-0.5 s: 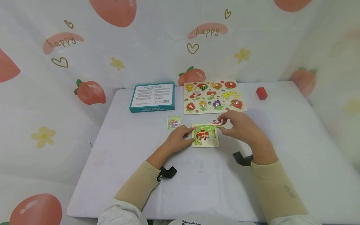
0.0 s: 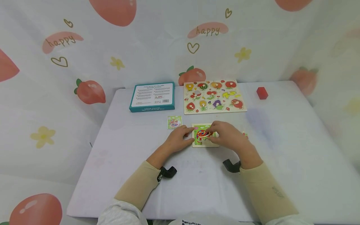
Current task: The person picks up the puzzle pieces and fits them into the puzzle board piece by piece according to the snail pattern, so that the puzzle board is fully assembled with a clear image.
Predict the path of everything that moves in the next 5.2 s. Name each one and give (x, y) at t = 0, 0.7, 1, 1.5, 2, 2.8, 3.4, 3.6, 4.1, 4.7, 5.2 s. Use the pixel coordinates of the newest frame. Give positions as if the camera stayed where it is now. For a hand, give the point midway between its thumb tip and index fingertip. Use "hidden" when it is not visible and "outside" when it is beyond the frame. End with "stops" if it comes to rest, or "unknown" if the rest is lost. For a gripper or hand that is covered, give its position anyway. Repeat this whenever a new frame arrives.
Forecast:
pink and green puzzle piece: (245, 134) (245, 134) (245, 134) (245, 134) (245, 134) (244, 134) (244, 135) (244, 134) (241, 128) (228, 126) (217, 131)
right hand: (206, 138) (205, 145) (205, 145) (206, 142) (220, 133) (243, 137) (243, 138) (243, 136) (240, 131) (227, 129) (216, 133)

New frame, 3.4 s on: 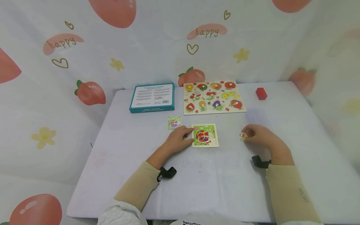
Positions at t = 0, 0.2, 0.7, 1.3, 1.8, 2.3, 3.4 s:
pink and green puzzle piece: (243, 136) (243, 134) (240, 129) (227, 126) (216, 131) (213, 137) (211, 140)
right hand: (243, 139) (242, 137) (239, 131) (226, 130) (216, 134) (212, 139) (212, 144)

